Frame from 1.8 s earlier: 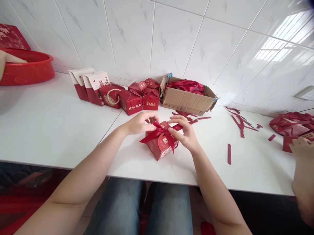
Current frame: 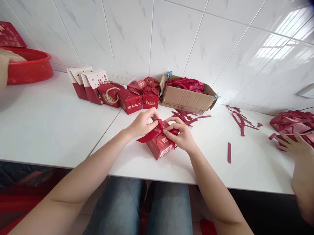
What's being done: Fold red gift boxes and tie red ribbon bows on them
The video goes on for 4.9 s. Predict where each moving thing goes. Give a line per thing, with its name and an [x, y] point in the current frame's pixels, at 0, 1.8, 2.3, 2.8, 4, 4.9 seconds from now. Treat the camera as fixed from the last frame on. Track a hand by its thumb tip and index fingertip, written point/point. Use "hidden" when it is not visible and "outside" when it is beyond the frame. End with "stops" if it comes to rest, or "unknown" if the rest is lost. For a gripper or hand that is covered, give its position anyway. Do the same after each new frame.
red gift box with ribbon bow: [160, 140] [216, 123] stops
red and cream cartoon couple box: [96, 87] hidden [82, 84] [94, 86] [166, 125] [163, 132]
red and cream cartoon couple box: [80, 82] hidden [66, 70] hidden [156, 99] [156, 99]
right hand: [165, 130]/[166, 131] [187, 117]/[202, 109] [188, 117]/[198, 109] [192, 122]/[191, 115] [172, 122]/[170, 116] [171, 124]/[171, 125]

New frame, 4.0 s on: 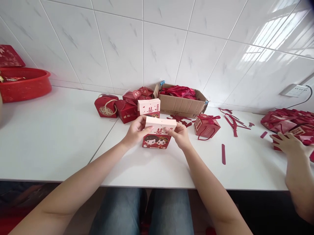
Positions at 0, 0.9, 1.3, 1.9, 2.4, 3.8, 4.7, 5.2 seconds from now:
red and cream cartoon couple box: [158, 133] [156, 140] [155, 140] [155, 140] [155, 139] [146, 124] stops
left hand: [154, 127]/[151, 119] [157, 130]/[154, 128] [157, 130]/[153, 130] [157, 130]/[153, 130] [156, 129]/[153, 128] [158, 133]/[156, 132] [157, 134]/[157, 134] [158, 135]/[160, 135]
right hand: [165, 129]/[164, 124] [164, 132]/[165, 132] [187, 117]/[184, 114] [183, 120]/[181, 118] [184, 119]/[183, 118] [162, 134]/[158, 133] [161, 136]/[159, 135] [162, 136]/[159, 136]

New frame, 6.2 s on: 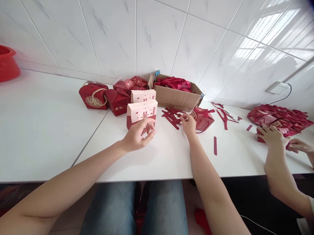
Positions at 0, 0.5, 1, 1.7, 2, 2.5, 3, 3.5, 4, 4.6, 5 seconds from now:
dark red handle strip: hidden hidden [176, 125] [159, 142] [159, 133] [157, 129] [157, 130] [156, 130] [156, 127] stops
left hand: [155, 133]/[156, 124] [153, 132]/[156, 125] [153, 133]/[156, 125] [163, 145]/[164, 139] [158, 133]/[157, 135] [157, 131]/[159, 128] [157, 132]/[160, 128] [156, 131]/[161, 128] [155, 130]/[158, 125] stops
right hand: [181, 117]/[180, 118] [179, 119]/[180, 120] [175, 128]/[176, 128] [165, 146]/[165, 143] [164, 135]/[166, 134] [161, 133]/[164, 132] [161, 134]/[163, 133] [159, 133]/[160, 133] [159, 130]/[159, 129] [158, 129]/[158, 129] [157, 130]/[156, 130]

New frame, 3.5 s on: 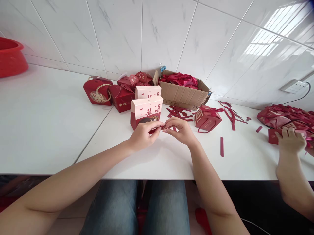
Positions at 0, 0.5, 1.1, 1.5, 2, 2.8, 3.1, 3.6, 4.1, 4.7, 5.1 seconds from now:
red and cream cartoon couple box: [147, 114] [147, 114] [147, 114] [147, 114] [147, 114] [147, 114] [147, 114] [151, 119] [157, 127] [158, 131] [158, 131]
dark red handle strip: [160, 127] [160, 125] [160, 124] [159, 125] [158, 126] [159, 126] [159, 126] [151, 128] [155, 127] stops
left hand: [160, 129]/[166, 125] [160, 127]/[163, 122] [160, 126]/[163, 122] [159, 125]/[163, 123] [159, 125]/[162, 124] [159, 126]/[161, 125] [158, 127]/[161, 126] [151, 113]/[141, 93] [156, 119]/[156, 108] [160, 121]/[158, 120] [160, 122]/[159, 123]
right hand: [163, 131]/[164, 130] [163, 127]/[163, 126] [162, 127]/[163, 126] [161, 127]/[160, 127] [163, 126]/[163, 126] [162, 127]/[163, 126] [164, 127]/[163, 129] [163, 128]/[166, 128] [166, 124]/[168, 125] [162, 127]/[165, 127] [163, 126]/[165, 126]

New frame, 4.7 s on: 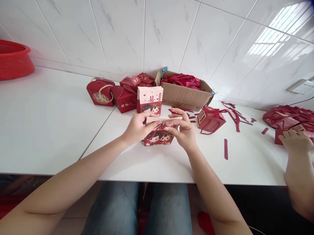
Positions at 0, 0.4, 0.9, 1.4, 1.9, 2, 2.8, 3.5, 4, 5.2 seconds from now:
red and cream cartoon couple box: [160, 132] [160, 132] [159, 132] [159, 132] [159, 132] [159, 132] [158, 132] [159, 137] [160, 139] [159, 140]
dark red handle strip: [158, 129] [157, 129] [157, 129] [158, 128] [157, 128] [157, 128] [156, 130] [156, 125] [154, 123] [159, 128]
left hand: [162, 122]/[160, 121] [163, 123]/[161, 124] [163, 123]/[161, 123] [162, 122]/[160, 121] [162, 122]/[159, 120] [162, 122]/[159, 120] [163, 122]/[161, 120] [160, 127]/[158, 114] [144, 116]/[145, 100] [165, 128]/[167, 135]
right hand: [165, 128]/[167, 128] [165, 127]/[167, 127] [166, 126]/[167, 126] [167, 125]/[166, 125] [168, 124]/[165, 124] [168, 124]/[165, 124] [169, 123]/[167, 123] [168, 126]/[174, 129] [165, 132]/[170, 133] [165, 138]/[166, 138]

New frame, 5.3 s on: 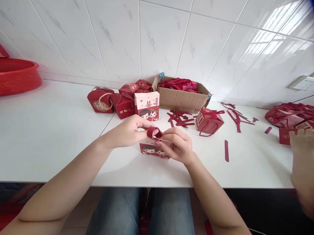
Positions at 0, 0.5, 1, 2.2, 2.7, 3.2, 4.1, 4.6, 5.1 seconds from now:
red and cream cartoon couple box: [155, 144] [155, 146] [154, 145] [153, 147] [154, 132] [153, 133] [157, 136] [158, 139] [157, 145]
dark red handle strip: [154, 133] [152, 133] [153, 133] [153, 135] [153, 139] [154, 142] [156, 139] [156, 135] [159, 125]
left hand: [158, 133]/[161, 142] [150, 133]/[159, 135] [150, 133]/[157, 138] [153, 140]/[156, 137] [156, 133]/[159, 137] [155, 134]/[159, 140] [156, 134]/[161, 136] [155, 132]/[159, 131] [159, 133]/[150, 121]
right hand: [160, 142]/[160, 142] [159, 143]/[161, 142] [160, 141]/[160, 142] [159, 139]/[162, 139] [161, 137]/[160, 133] [160, 140]/[158, 137] [162, 135]/[160, 133] [162, 133]/[163, 136] [161, 133]/[167, 126]

